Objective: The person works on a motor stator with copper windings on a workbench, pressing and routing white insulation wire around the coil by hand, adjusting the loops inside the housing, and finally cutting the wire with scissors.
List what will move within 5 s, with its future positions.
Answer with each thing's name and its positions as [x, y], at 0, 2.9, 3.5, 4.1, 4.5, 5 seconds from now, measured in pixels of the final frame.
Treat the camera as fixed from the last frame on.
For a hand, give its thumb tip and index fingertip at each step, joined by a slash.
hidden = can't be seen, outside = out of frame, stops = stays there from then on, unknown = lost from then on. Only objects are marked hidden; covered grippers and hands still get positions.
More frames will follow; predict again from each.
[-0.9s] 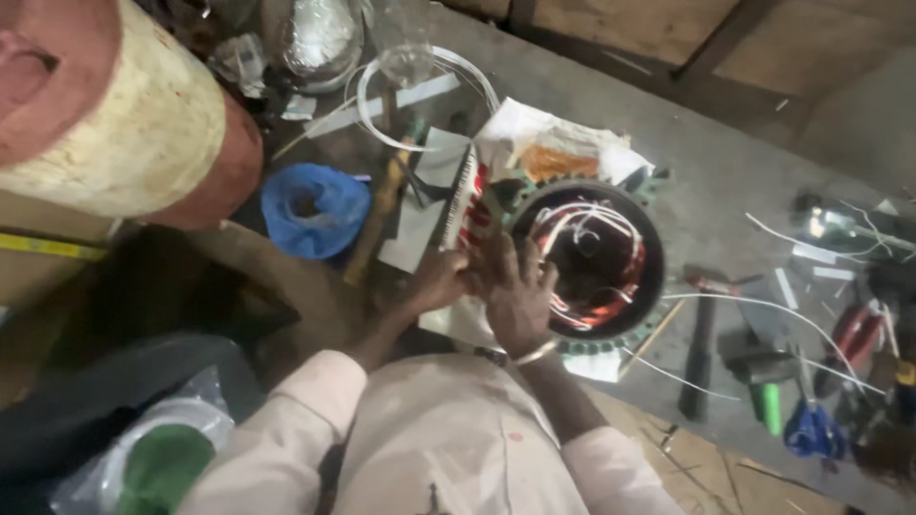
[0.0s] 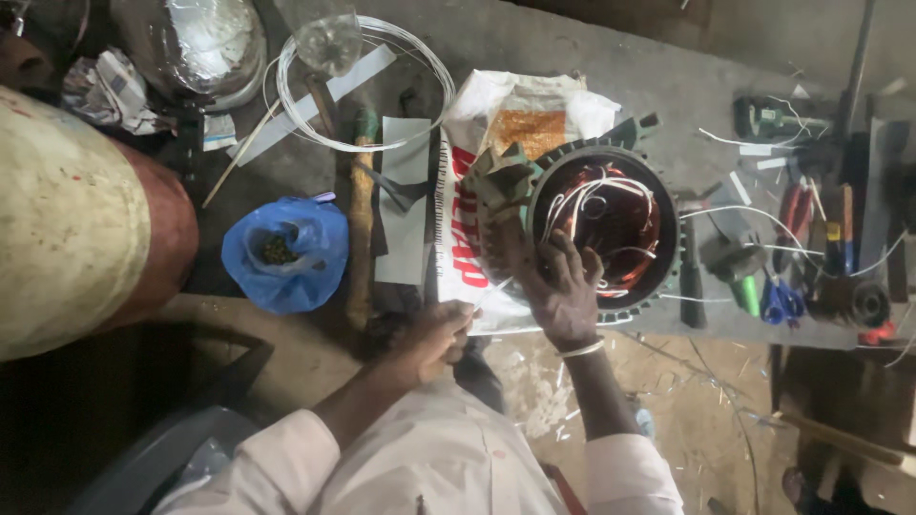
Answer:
green motor stator with copper windings: [598, 233] [579, 226] stops
white woven sack with red print: [501, 193] [483, 136] stops
blue-handled scissors: [779, 290] [779, 290] [765, 283] [767, 321] [697, 355] [659, 407]
short white insulation sleeve: hidden [605, 322] [515, 348] [604, 325] [631, 301] [660, 329]
right hand: [524, 278]/[518, 253] [612, 332]/[608, 334] [734, 306]/[756, 282] [746, 301]/[763, 300] [676, 348]/[653, 356] [637, 435]/[627, 393]

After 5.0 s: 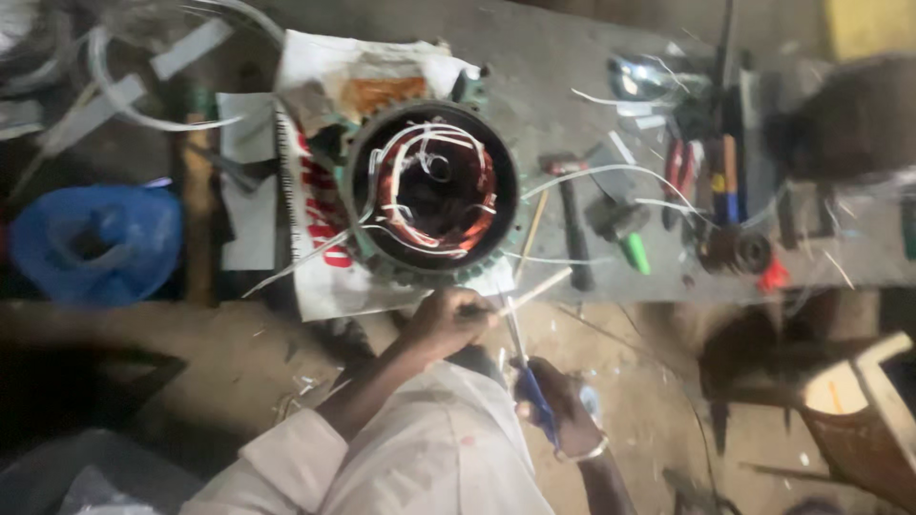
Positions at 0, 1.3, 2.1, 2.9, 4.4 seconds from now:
blue-handled scissors: [527, 372] [593, 301] [605, 336] [640, 308] [650, 304]
short white insulation sleeve: [532, 293] [557, 243] [538, 218] [531, 216] [524, 219]
left hand: [492, 320]/[489, 321] [548, 262]/[540, 258] [560, 222]/[541, 219] [539, 220]/[533, 209] [615, 216]/[612, 199]
right hand: [520, 407]/[519, 366] [569, 320]/[561, 303] [592, 352]/[588, 340] [618, 309]/[631, 298] [706, 290]/[706, 275]

